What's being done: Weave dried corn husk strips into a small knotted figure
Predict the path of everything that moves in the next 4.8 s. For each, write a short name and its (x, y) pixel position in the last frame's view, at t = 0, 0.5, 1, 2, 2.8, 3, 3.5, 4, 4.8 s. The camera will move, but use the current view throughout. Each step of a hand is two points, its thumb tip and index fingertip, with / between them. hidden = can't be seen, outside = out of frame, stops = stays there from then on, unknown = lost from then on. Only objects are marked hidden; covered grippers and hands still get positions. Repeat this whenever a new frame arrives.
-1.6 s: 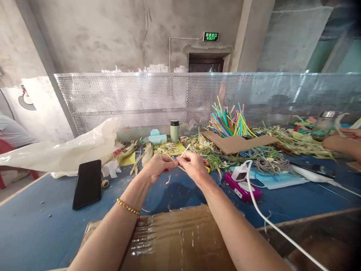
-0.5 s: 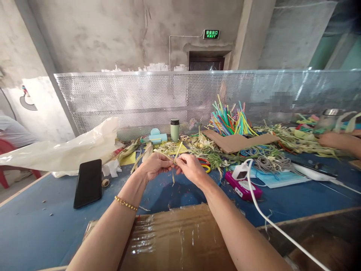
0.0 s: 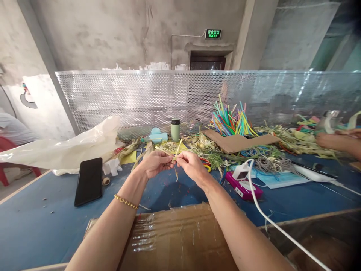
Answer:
right hand: (178, 160)/(178, 164) (176, 159)/(175, 162) (175, 158)/(178, 165) (178, 155)/(183, 160) (180, 153)/(184, 159) (180, 151)/(182, 157) (175, 161)/(176, 167) (176, 161)/(179, 167) (179, 154)/(179, 161)

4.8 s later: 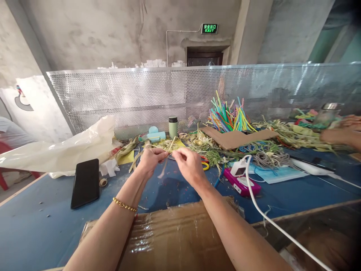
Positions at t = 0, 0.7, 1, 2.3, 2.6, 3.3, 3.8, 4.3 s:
knotted corn husk strips: (169, 152) (174, 153) (174, 154) (174, 155) (174, 155) stops
left hand: (173, 154)/(168, 158) (177, 154)/(173, 160) (175, 154)/(170, 157) (173, 153)/(172, 154) (174, 154)/(172, 156) (179, 157)/(175, 162) (182, 159)/(177, 162) (181, 161)/(178, 163)

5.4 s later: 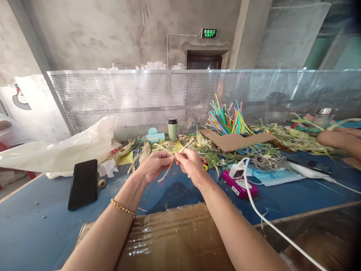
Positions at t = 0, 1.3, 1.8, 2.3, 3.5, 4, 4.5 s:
left hand: (178, 160)/(174, 162) (176, 156)/(174, 159) (176, 155)/(173, 157) (176, 152)/(172, 157) (177, 151)/(171, 159) (175, 151)/(172, 159) (184, 152)/(177, 159)
right hand: (174, 152)/(179, 159) (174, 159)/(175, 160) (172, 156)/(175, 161) (173, 157)/(175, 163) (176, 154)/(177, 152) (175, 152)/(177, 151) (179, 146)/(182, 152)

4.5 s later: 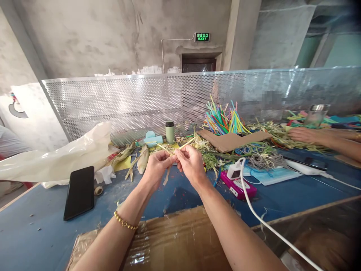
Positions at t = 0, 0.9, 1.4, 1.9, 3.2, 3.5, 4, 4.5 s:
knotted corn husk strips: (174, 154) (173, 153) (170, 153) (170, 153) (170, 151) (170, 152) (170, 152) (168, 164)
left hand: (180, 155)/(173, 162) (176, 156)/(177, 163) (173, 154)/(172, 154) (172, 153)/(169, 157) (173, 152)/(171, 158) (173, 154)/(169, 163) (173, 152)/(169, 161) (169, 166)/(170, 170)
right hand: (175, 149)/(178, 155) (175, 149)/(179, 155) (171, 156)/(173, 163) (169, 153)/(176, 164) (172, 153)/(170, 155) (171, 155)/(173, 156) (170, 154)/(172, 155) (171, 158)/(171, 165)

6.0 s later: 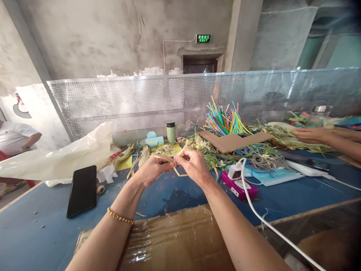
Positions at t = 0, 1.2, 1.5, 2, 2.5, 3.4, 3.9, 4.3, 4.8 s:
knotted corn husk strips: (174, 161) (169, 155) (169, 155) (170, 155) (173, 155) (172, 157) (169, 155) (172, 157) (173, 157)
left hand: (179, 165)/(178, 168) (173, 158)/(172, 161) (172, 157)/(170, 160) (172, 159)/(172, 160) (175, 157)/(174, 156) (176, 160)/(171, 162) (173, 158)/(170, 157) (176, 161)/(174, 160) (174, 161)/(172, 159)
right hand: (176, 157)/(178, 163) (172, 156)/(172, 152) (173, 157)/(172, 151) (174, 157)/(174, 156) (177, 154)/(177, 158) (175, 158)/(176, 161) (180, 151)/(179, 157) (174, 159)/(173, 160) (176, 159)/(173, 162)

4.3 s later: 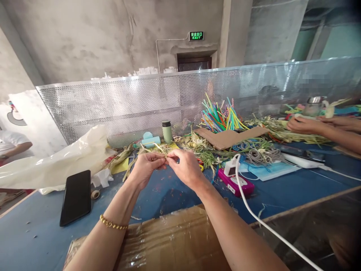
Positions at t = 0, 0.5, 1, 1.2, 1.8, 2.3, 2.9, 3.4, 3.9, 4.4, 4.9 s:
left hand: (169, 161)/(167, 160) (167, 161)/(166, 159) (168, 160)/(168, 159) (170, 162)/(171, 160) (171, 164)/(168, 162) (173, 164)/(172, 160) (163, 152)/(162, 154) (171, 155)/(170, 157) (166, 157)/(165, 162) (170, 152)/(168, 152) (173, 166)/(172, 164)
right hand: (168, 159)/(167, 160) (169, 158)/(166, 163) (169, 152)/(169, 157) (168, 154)/(169, 157) (168, 154)/(172, 156) (170, 150)/(171, 158) (171, 151)/(171, 155) (170, 153)/(170, 157) (170, 156)/(170, 159) (169, 155)/(168, 158) (167, 154)/(171, 158)

